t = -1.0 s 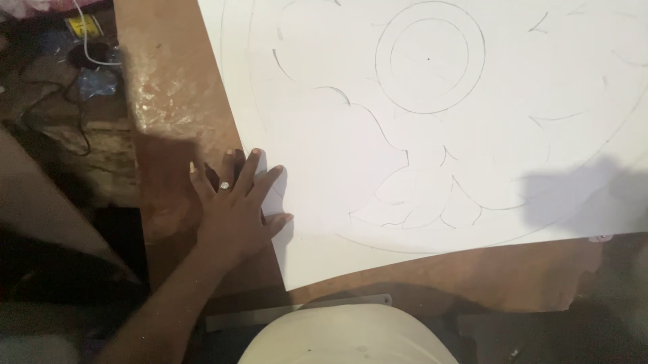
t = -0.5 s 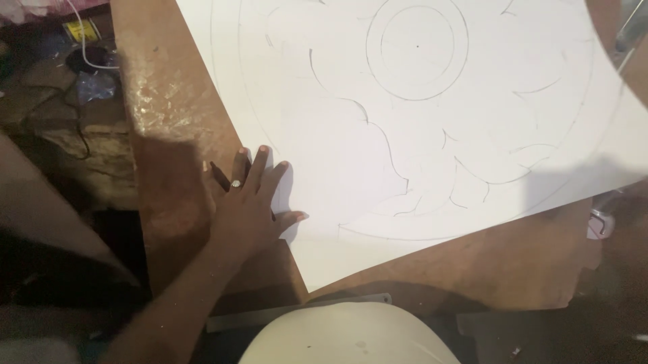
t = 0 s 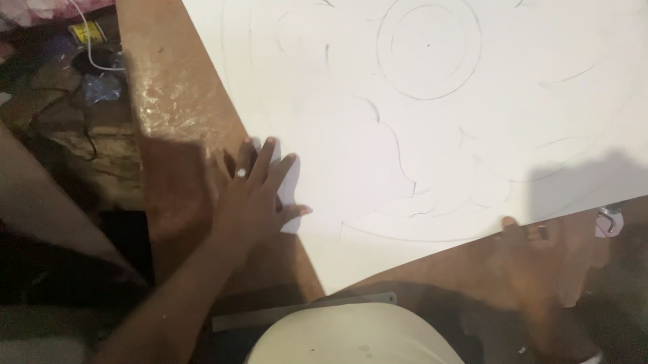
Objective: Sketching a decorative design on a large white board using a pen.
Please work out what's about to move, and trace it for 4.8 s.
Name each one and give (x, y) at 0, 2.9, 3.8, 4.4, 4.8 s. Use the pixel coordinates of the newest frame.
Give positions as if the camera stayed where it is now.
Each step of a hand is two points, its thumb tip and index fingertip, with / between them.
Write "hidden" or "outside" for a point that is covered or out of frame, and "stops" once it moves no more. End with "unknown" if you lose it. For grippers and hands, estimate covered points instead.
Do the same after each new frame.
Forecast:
large white drawing sheet: (430, 116) (354, 134) (352, 142) stops
white scalloped paper template: (347, 162) (304, 121) stops
left hand: (307, 210)/(290, 155) (287, 183)/(251, 133) stops
right hand: (510, 222)/(521, 211) (593, 113)/(556, 109) (408, 247)/(411, 238) stops

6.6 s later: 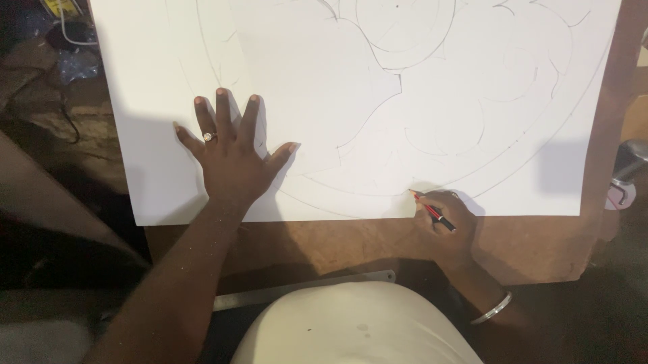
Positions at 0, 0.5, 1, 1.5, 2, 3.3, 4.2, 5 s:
white scalloped paper template: (309, 82) (309, 81) (310, 81) (330, 89) (413, 131) (453, 111) stops
red and black pen: (433, 212) (431, 213) (431, 216) (438, 215) (438, 217) (443, 213) (441, 215) (430, 228)
left hand: (291, 150)/(253, 101) (291, 149)/(253, 99) (291, 150)/(254, 99) (317, 156)/(279, 112) (356, 185)/(356, 136) (400, 178)/(400, 125) (403, 181)/(403, 127) (405, 182)/(406, 127)
right hand: (420, 205)/(424, 198) (417, 208)/(421, 198) (416, 207)/(419, 201) (421, 211)/(424, 203) (423, 212)/(426, 204) (429, 210)/(430, 203) (427, 213)/(429, 205) (415, 223)/(419, 213)

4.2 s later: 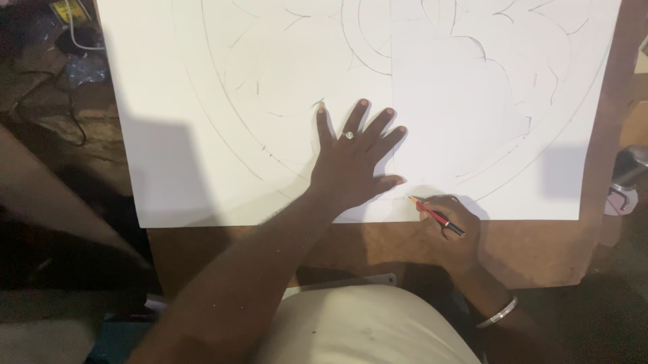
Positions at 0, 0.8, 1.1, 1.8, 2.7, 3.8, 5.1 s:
red and black pen: (437, 216) (426, 228) (427, 227) (430, 220) (424, 220) (423, 219) (429, 220)
right hand: (423, 214)/(426, 206) (412, 224)/(416, 214) (412, 222)/(416, 214) (415, 214)/(418, 206) (407, 213)/(412, 206) (409, 212)/(412, 205) (415, 215)/(419, 206)

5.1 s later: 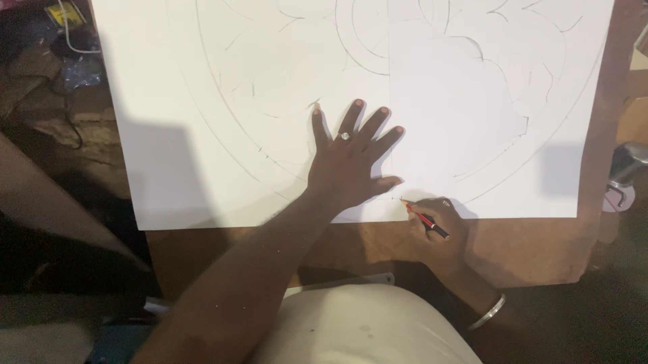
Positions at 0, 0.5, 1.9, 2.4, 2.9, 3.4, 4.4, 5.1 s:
red and black pen: (425, 219) (424, 218) (426, 217) (428, 220) (427, 221) (425, 221) (426, 220) (411, 220)
right hand: (411, 215)/(415, 206) (412, 214)/(416, 205) (411, 213)/(414, 205) (413, 216)/(418, 208) (412, 217)/(417, 208) (412, 216)/(416, 208) (411, 216)/(415, 207) (396, 213)/(398, 206)

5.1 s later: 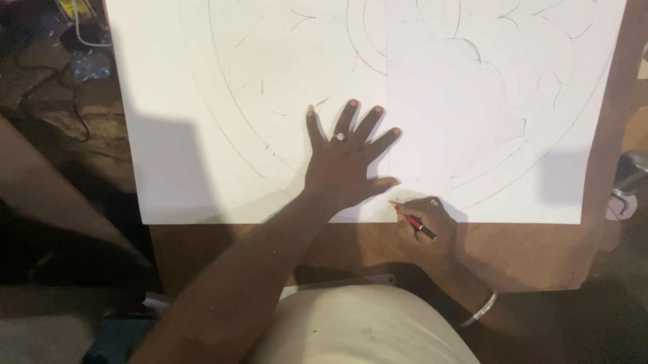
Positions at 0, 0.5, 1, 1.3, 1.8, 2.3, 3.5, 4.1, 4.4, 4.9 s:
white scalloped paper template: (446, 114) (445, 114) (445, 114) (445, 114) (445, 114) (445, 114) (321, 81) stops
red and black pen: (414, 221) (414, 222) (412, 221) (412, 221) (412, 221) (412, 220) (411, 213) (412, 215) (430, 204) (559, 174)
left hand: (393, 184)/(395, 132) (393, 185)/(394, 132) (393, 185)/(394, 132) (394, 184)/(394, 132) (394, 185)/(394, 131) (394, 184)/(395, 131) (315, 161)/(289, 110) stops
right hand: (399, 214)/(402, 207) (399, 216)/(403, 210) (401, 216)/(402, 208) (400, 216)/(400, 208) (399, 214)/(401, 207) (400, 214)/(402, 206) (399, 212)/(398, 207) (402, 214)/(401, 209) (413, 199)/(409, 192) (532, 166)/(577, 151)

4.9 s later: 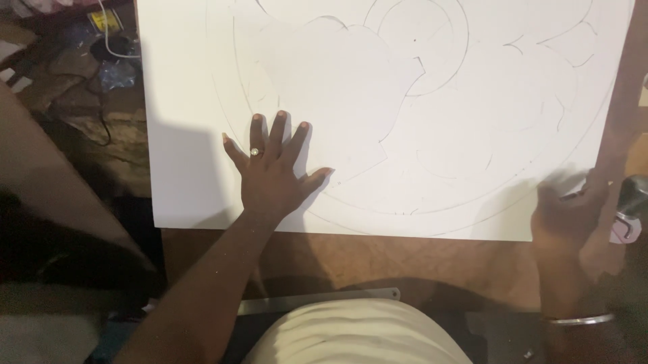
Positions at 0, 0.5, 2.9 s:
large white drawing sheet: (380, 117) (382, 120) (397, 94)
white scalloped paper template: (336, 97) (334, 98) (376, 196)
left hand: (326, 172)/(304, 125) (324, 172)/(302, 125) (302, 241)/(326, 212)
right hand: (546, 186)/(592, 172) (579, 192)/(596, 190) unknown

